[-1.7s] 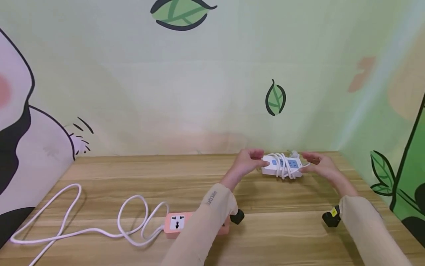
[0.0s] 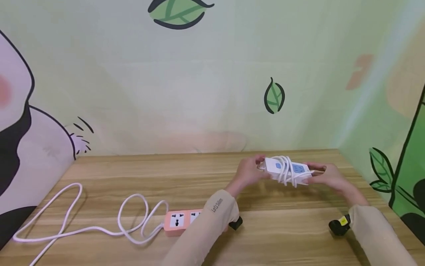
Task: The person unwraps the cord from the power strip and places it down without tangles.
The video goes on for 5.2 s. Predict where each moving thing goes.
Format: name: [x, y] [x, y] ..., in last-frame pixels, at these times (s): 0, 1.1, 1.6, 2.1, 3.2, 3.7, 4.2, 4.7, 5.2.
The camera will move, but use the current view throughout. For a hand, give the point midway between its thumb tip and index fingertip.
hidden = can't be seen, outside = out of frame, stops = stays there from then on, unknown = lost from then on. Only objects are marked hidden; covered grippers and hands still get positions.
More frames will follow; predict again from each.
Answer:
white power strip with blue sockets and cord: [288, 171] [283, 162] [277, 161] [279, 165] [278, 153] [276, 154] [274, 154] [275, 155] [277, 157]
left hand: [262, 163] [262, 161] [258, 162] [258, 165] [257, 154] [254, 155] [252, 154] [254, 156] [256, 157]
right hand: [294, 169] [290, 172] [289, 160] [296, 150] [303, 156] [320, 163] [328, 163] [302, 163] [285, 175]

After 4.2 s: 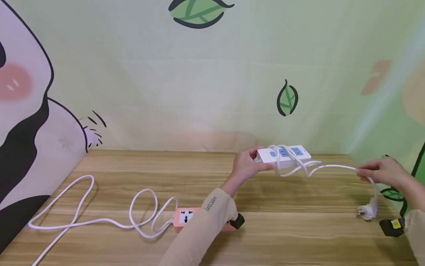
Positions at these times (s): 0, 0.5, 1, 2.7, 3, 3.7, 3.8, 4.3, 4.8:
white power strip with blue sockets and cord: [284, 156] [286, 157] [288, 160] stops
right hand: [339, 167] [313, 167] [296, 177] [317, 152] [316, 155] [333, 167] [337, 168] [358, 174] [350, 171]

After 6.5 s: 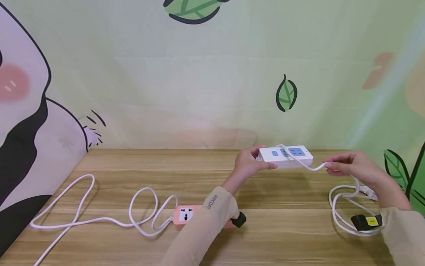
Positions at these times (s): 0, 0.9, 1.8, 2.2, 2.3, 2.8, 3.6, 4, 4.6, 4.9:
right hand: [314, 162] [336, 145] [332, 151] [332, 156] [330, 157] [320, 153] [301, 154] [297, 156] stops

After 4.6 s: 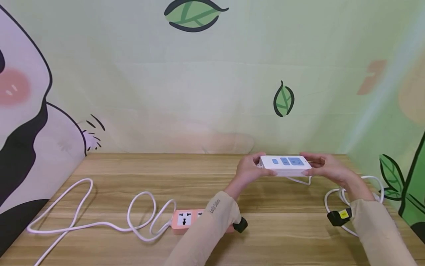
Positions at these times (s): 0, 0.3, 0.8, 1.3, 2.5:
left hand: [264, 162] [263, 161] [260, 158] [258, 156] [253, 155]
right hand: [292, 161] [292, 162] [293, 162] [294, 165] [290, 169]

